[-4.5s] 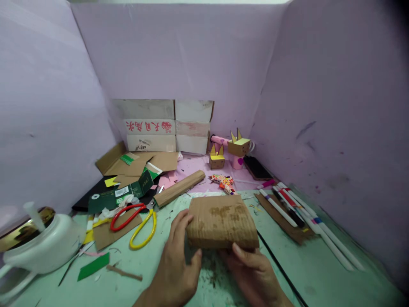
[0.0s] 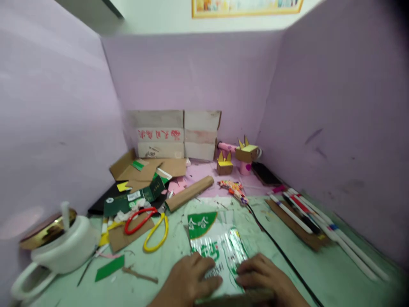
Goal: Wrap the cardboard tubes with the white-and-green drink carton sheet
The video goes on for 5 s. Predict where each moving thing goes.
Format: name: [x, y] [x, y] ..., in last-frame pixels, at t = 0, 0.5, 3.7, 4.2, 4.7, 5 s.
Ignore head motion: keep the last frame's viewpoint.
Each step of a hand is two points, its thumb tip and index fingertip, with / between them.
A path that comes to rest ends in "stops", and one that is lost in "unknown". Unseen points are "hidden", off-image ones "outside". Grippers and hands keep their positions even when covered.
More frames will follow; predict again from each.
white-and-green drink carton sheet with brown back: [219, 258] [221, 260] hidden [224, 264] [221, 249] [221, 251]
left hand: [214, 296]/[220, 279] [214, 287]/[223, 277] unknown
right hand: [250, 294]/[238, 288] [243, 278]/[232, 278] unknown

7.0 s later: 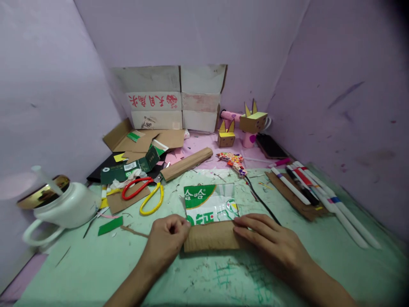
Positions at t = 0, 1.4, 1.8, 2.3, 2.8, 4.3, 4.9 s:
white-and-green drink carton sheet with brown back: [212, 222] [215, 223] [216, 221] [215, 219] [216, 221] [206, 212] [219, 225]
left hand: [189, 223]/[178, 237] [185, 228]/[193, 237] [183, 230]/[187, 234] [182, 224]/[185, 219] [185, 227]/[188, 228] [184, 220]/[177, 211] unknown
right hand: [255, 235]/[234, 230] [249, 234]/[239, 236] [252, 234]/[243, 235] [252, 228]/[245, 214] [250, 229]/[241, 215] [264, 243]/[241, 218] [236, 235]/[249, 246]

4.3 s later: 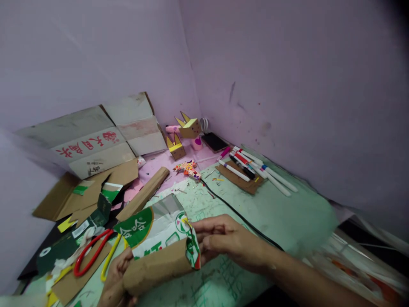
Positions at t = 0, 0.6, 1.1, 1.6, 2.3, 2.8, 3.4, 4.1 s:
white-and-green drink carton sheet with brown back: [158, 247] [172, 254] [205, 228] [184, 247] [184, 273] [166, 254] [169, 266] [170, 252]
right hand: [202, 253]/[179, 240] [189, 255]/[202, 259] [218, 225]/[218, 228] [207, 235]/[214, 242] [188, 266]/[202, 264] [189, 245]/[189, 234] [184, 260]/[185, 240] [192, 283]/[186, 233]

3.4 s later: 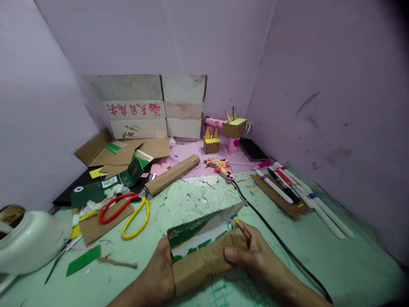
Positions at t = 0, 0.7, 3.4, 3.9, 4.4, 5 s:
white-and-green drink carton sheet with brown back: [206, 252] [201, 238] [203, 233] [210, 246] [215, 250] [192, 231]
left hand: [212, 273]/[218, 237] [193, 251]/[187, 229] unknown
right hand: [227, 254]/[219, 233] [231, 281]/[221, 226] [237, 263]/[239, 253] [232, 275]/[234, 267] [228, 250]/[219, 248] [200, 261]/[191, 234]

